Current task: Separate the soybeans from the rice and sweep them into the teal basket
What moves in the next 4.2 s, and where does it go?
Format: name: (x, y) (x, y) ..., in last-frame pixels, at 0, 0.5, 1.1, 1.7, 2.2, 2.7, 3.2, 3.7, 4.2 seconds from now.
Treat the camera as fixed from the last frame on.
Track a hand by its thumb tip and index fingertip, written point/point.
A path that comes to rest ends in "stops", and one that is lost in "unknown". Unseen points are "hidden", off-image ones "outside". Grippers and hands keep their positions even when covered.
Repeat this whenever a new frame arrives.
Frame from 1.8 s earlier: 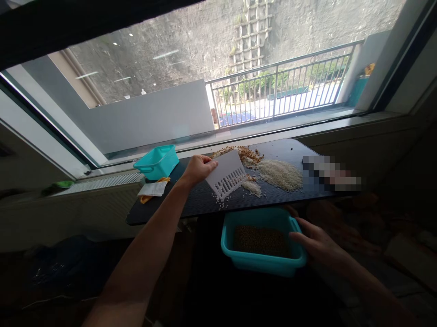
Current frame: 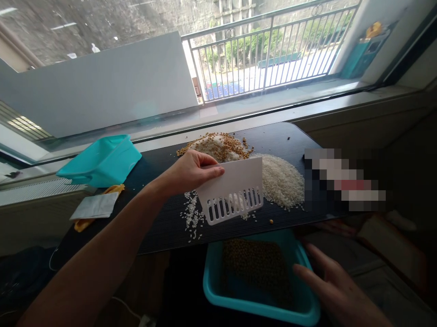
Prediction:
white slotted plastic scraper: (231, 190) (221, 194) (182, 182) (183, 187) (187, 189) (189, 191) (192, 194) stops
left hand: (225, 171)/(222, 178) (215, 179)/(213, 184) (172, 166)/(171, 172) (173, 171)/(173, 176) (175, 174)/(175, 179) (178, 175)/(178, 180) (181, 178)/(182, 182) (186, 177)/(185, 182) (186, 179)/(185, 183)
right hand: (293, 255)/(285, 234) (296, 262)/(286, 243) (286, 259)/(280, 247) (285, 258)/(278, 248) (284, 257)/(278, 250) (285, 257)/(278, 249) (284, 256)/(276, 240) stops

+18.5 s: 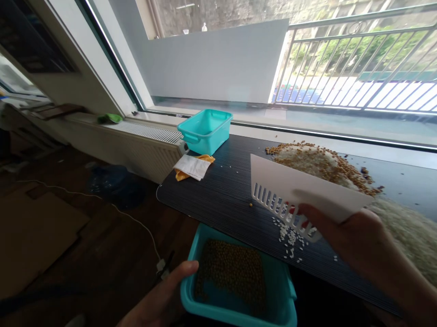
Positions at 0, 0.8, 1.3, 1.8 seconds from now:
white slotted plastic scraper: (304, 195) (234, 232) (308, 225) (381, 217)
teal basket with soybeans: hidden (205, 262) (226, 280) (231, 281)
right hand: (302, 206)/(296, 204) (243, 254)/(222, 236) unknown

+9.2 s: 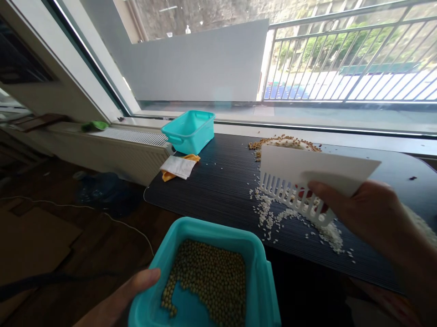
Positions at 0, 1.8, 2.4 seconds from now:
white slotted plastic scraper: (311, 182) (358, 199) (329, 188)
teal basket with soybeans: (205, 280) hidden (220, 282)
right hand: (312, 185)/(312, 193) (358, 202)/(356, 210) (336, 191)/(336, 200)

